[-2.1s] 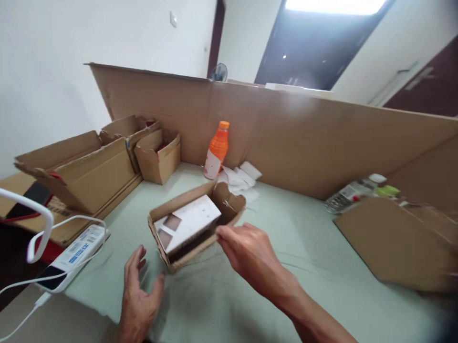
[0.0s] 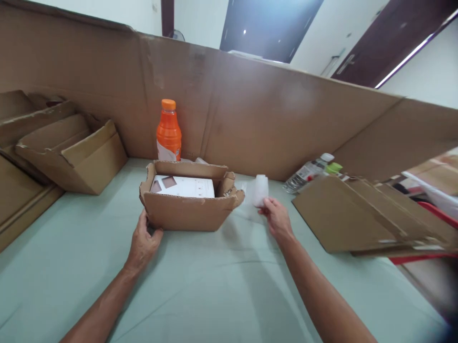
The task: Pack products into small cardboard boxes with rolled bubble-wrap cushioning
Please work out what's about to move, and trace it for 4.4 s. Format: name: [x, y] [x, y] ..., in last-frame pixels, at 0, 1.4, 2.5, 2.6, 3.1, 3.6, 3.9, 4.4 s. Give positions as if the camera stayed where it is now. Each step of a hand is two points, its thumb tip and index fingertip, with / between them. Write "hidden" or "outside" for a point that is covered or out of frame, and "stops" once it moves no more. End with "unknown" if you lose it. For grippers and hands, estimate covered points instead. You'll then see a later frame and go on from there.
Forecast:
bubble wrap strip: [258, 191] [190, 321] [202, 294] [199, 291] [197, 302] [196, 315] [197, 322] outside
left hand: [160, 227]/[153, 208] outside/[181, 331] [175, 338]/[179, 312] outside/[167, 304] outside/[187, 333] outside/[189, 331] outside/[181, 307] outside/[178, 318]
right hand: [262, 194]/[259, 199] [229, 248]/[223, 236] outside/[209, 336] outside/[203, 336] outside outside outside outside

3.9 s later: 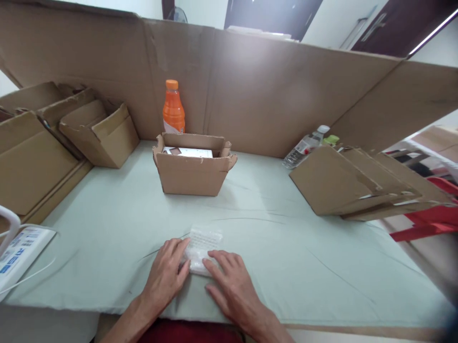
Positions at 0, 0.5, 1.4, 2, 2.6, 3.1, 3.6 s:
bubble wrap strip: [203, 251] [191, 270] [202, 265] [205, 244] [221, 152] [219, 155] [217, 154]
left hand: [185, 260]/[190, 241] [192, 272]/[188, 248] [191, 271]/[204, 258] [183, 244]/[191, 219] [166, 196]/[165, 185] stops
right hand: [212, 276]/[204, 262] [208, 280]/[208, 259] [208, 283]/[209, 244] [221, 240]/[216, 234] [225, 150]/[224, 150] [217, 155]/[216, 156] [236, 142]/[233, 144]

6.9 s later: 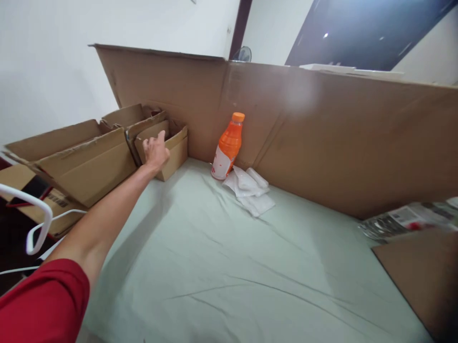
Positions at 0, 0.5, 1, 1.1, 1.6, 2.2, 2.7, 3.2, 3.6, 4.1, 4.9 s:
cardboard box with red and orange snack packs: [165, 150] [187, 216] [200, 235] [214, 224] [228, 214] [228, 210] [238, 220] [238, 220] [238, 220] [238, 220] [248, 196]
bubble wrap strip: [258, 178] [258, 178] [258, 178] [258, 178] [263, 181] [326, 247] [268, 326] [235, 339] [230, 301] [218, 328] [218, 328]
left hand: [166, 148]/[164, 133] [151, 243]/[162, 216] [176, 253]/[168, 233] [190, 244]/[182, 221] [201, 231]/[196, 215] [200, 227]/[191, 206] [235, 311]/[239, 297] [206, 339]/[223, 342] [184, 284]/[197, 285] [181, 265]/[188, 240] [214, 203]/[213, 191]

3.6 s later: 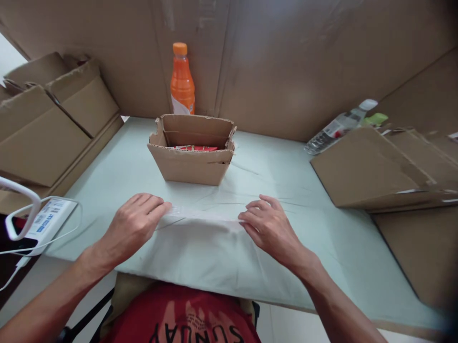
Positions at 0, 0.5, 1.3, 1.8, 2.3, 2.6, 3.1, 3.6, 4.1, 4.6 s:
cardboard box with red and orange snack packs: [193, 152] [193, 152] [206, 135] stops
bubble wrap strip: [204, 217] [201, 238] [201, 238] [201, 238] [201, 231] [199, 228] [197, 205] [197, 215] [197, 220] [194, 217]
left hand: [156, 210]/[170, 209] [156, 203]/[159, 184] [181, 153]/[179, 143] [160, 209]/[154, 192] [186, 182]/[191, 162] [170, 261]/[186, 228] [178, 225]/[181, 205] [181, 235]/[186, 218] [180, 239]/[187, 222] [177, 226]/[171, 208]
right hand: [244, 218]/[239, 222] [233, 202]/[230, 192] [223, 166]/[228, 152] [242, 242]/[242, 238] [217, 264]/[210, 255] [218, 251]/[209, 247] [211, 242]/[207, 224] [206, 232]/[201, 227] [202, 238]/[194, 231] [202, 228]/[197, 219]

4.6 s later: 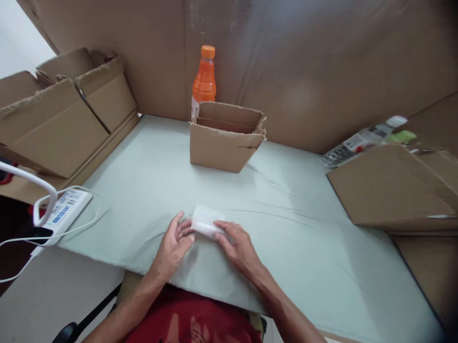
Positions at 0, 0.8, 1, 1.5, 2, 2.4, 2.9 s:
cardboard box with red and orange snack packs: [226, 138] [229, 139] [225, 151] [214, 205] [211, 199] [220, 191] [275, 223]
bubble wrap strip: [207, 222] [240, 231] [276, 230] [209, 211] [220, 208] stops
left hand: [190, 231]/[183, 211] [214, 141]/[224, 137] [207, 167]/[217, 170] [189, 234]/[205, 236] [158, 223]/[149, 200] [196, 209]/[190, 200] [239, 228]/[224, 201]
right hand: [215, 234]/[210, 225] [246, 229]/[242, 230] [279, 231]/[274, 226] [219, 209]/[224, 215] [292, 213]/[286, 205] [250, 239]/[255, 221] [300, 290]/[338, 247]

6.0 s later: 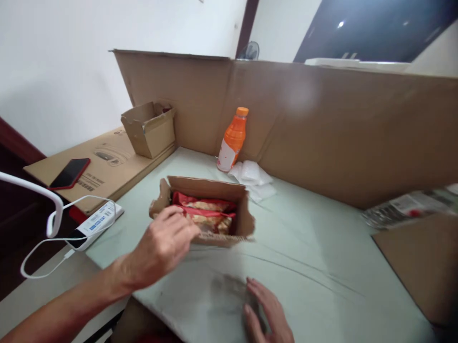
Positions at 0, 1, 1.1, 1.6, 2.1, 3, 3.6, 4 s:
cardboard box with red snack packs: [203, 212] [217, 186] [217, 186] [216, 186] [220, 186] stops
bubble wrap strip: [251, 172] [251, 172] [251, 172] [298, 198] [279, 274] [248, 295] [248, 278] [239, 280]
left hand: [184, 232]/[199, 230] [199, 204]/[193, 194] [199, 205]/[193, 197] [198, 205]/[192, 196] [207, 266]/[214, 239] [219, 334]/outside [219, 288]/[227, 264] [213, 309]/[227, 283]
right hand: [252, 310]/[252, 287] [259, 208]/[253, 201] [258, 193]/[255, 183] [306, 191]/[304, 191] [280, 259]/[275, 257] [261, 242]/[255, 234] outside/[237, 322] [243, 325]/[233, 309]

